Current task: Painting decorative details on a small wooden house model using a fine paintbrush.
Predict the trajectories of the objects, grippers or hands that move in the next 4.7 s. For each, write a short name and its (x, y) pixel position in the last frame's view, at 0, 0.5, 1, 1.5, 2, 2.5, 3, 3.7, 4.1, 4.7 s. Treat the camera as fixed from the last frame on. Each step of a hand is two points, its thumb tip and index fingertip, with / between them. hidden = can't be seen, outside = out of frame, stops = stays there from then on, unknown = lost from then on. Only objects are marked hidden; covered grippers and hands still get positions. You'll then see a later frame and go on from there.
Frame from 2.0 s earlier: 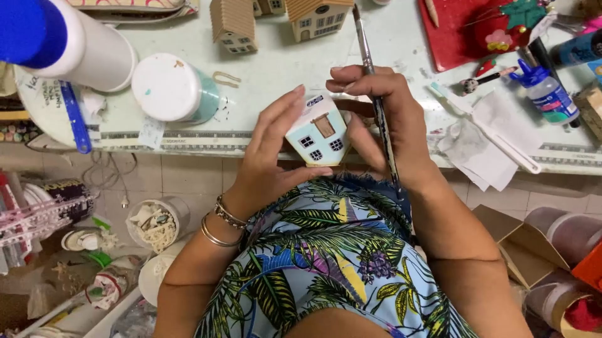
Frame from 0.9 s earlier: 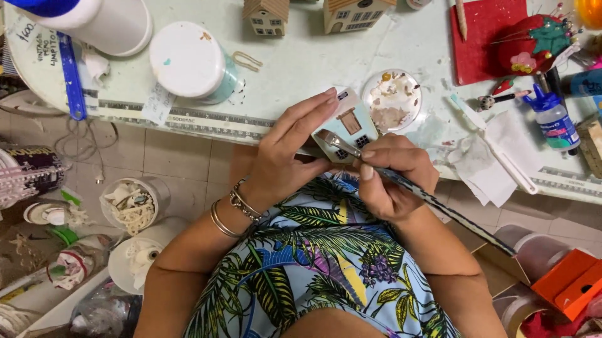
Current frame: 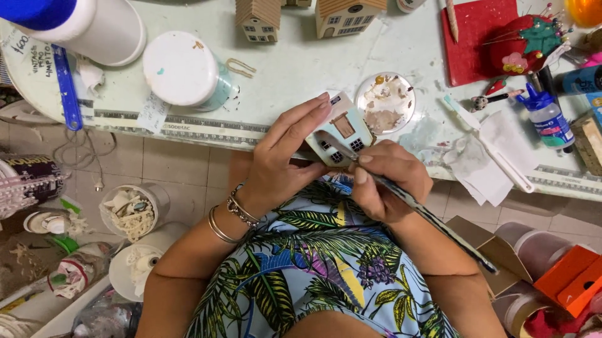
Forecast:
large black flat paintbrush: (404, 198) (394, 218) (407, 210) (408, 210) (451, 199) (444, 195) (465, 179) (470, 171) (470, 178) (436, 185)
right hand: (361, 170)/(367, 160) (347, 179)/(356, 171) (352, 168)/(360, 164) (353, 166)/(358, 160) (396, 158)/(397, 152) (390, 153)/(392, 150) (410, 148)/(411, 140) (415, 138)/(414, 130) (409, 146)/(408, 140) (375, 155)/(376, 149)

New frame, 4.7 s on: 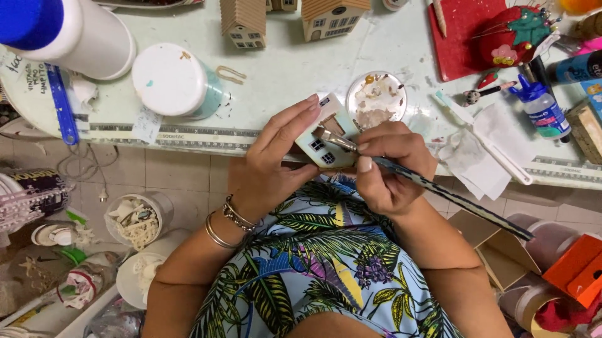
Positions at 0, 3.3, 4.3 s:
light blue wooden house model: (328, 134) (325, 122) (331, 122)
left hand: (337, 159)/(319, 109) (335, 151)/(293, 116) (340, 150)/(302, 115)
right hand: (362, 156)/(363, 150) (583, 76)/(574, 80) (554, 121)/(564, 118)

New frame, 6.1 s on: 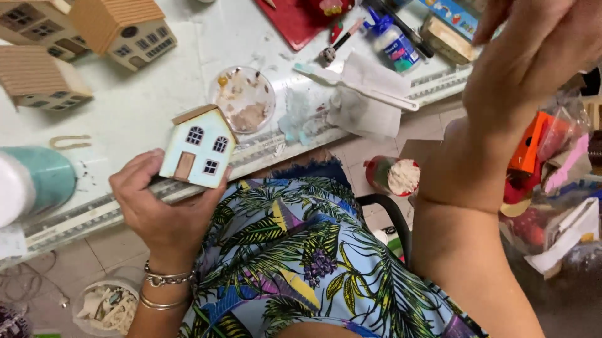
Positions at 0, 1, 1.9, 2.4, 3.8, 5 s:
light blue wooden house model: (198, 148) (186, 140) (185, 140) (185, 139) (191, 138) (193, 142)
thin paintbrush with orange end: hidden (335, 180) (297, 179) (299, 182) (314, 186) (298, 86)
left hand: (224, 168)/(152, 156) (193, 164)/(136, 156) (195, 166)/(138, 156) (197, 165)/(140, 155) (200, 164)/(144, 152) (209, 160)/(145, 150)

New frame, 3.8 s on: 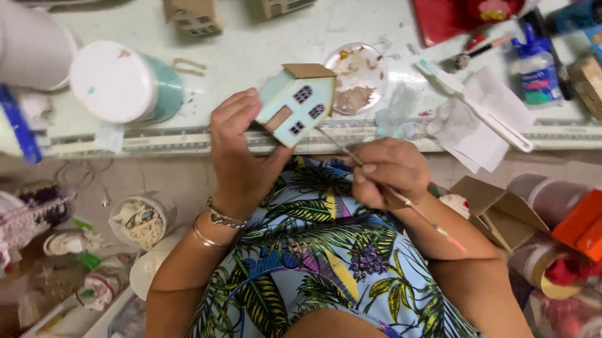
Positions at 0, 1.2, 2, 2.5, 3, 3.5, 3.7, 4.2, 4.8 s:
thin paintbrush with orange end: (389, 189) (409, 85) stops
white paper tissue: (480, 120) (480, 120) (470, 115) (477, 169) (319, 162) (315, 155) (323, 176) (328, 151) (326, 150)
white toothbrush: (473, 105) (473, 105) (500, 60) (479, 75) stops
left hand: (290, 131)/(255, 102) (299, 129)/(260, 101) (299, 129)/(257, 96) (289, 134)/(254, 101) (290, 136)/(260, 110) (287, 130)/(259, 111) (289, 129)/(259, 111) (285, 128)/(268, 117) (280, 129)/(275, 123)
right hand: (354, 174)/(359, 170) (517, 85)/(533, 71) (464, 121)/(487, 102) (497, 149)/(502, 150) (319, 150)/(321, 143) (321, 150)/(322, 142) (326, 154)/(333, 152) (310, 138)/(316, 139) (304, 136)/(313, 139)

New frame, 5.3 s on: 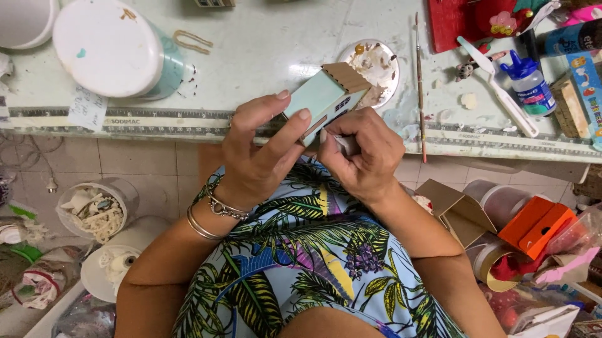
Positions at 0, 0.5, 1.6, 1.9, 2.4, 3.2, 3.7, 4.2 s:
white paper tissue: (345, 146) (345, 145) (347, 145) (356, 155) (354, 154) (353, 154) (350, 147) (348, 147)
right hand: (325, 129)/(333, 133) (325, 129)/(332, 134) (325, 130)/(335, 136) (346, 136)/(353, 140) (340, 143)/(351, 147) (336, 137)/(343, 142) (329, 132)/(367, 149) (326, 131)/(363, 148)

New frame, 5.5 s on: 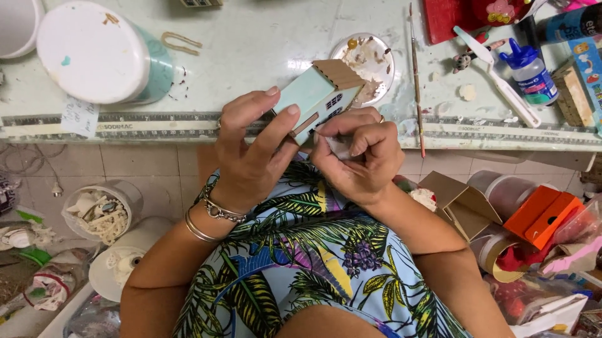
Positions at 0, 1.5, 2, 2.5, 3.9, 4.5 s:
light blue wooden house model: (317, 100) (318, 100) (318, 99) (313, 94) (292, 89) (292, 89)
white paper tissue: (340, 146) (344, 148) (350, 147) (359, 157) (332, 183) (331, 170)
left hand: (285, 119)/(291, 112) (290, 118)/(293, 113) (290, 119)/(292, 110) (295, 124)/(273, 95) (303, 168)/(312, 155) (313, 179)/(312, 160)
right hand: (316, 134)/(353, 150) (321, 130)/(355, 150) (328, 129)/(360, 148) (373, 135)/(373, 116) (348, 168)/(338, 161) (345, 175)/(341, 164)

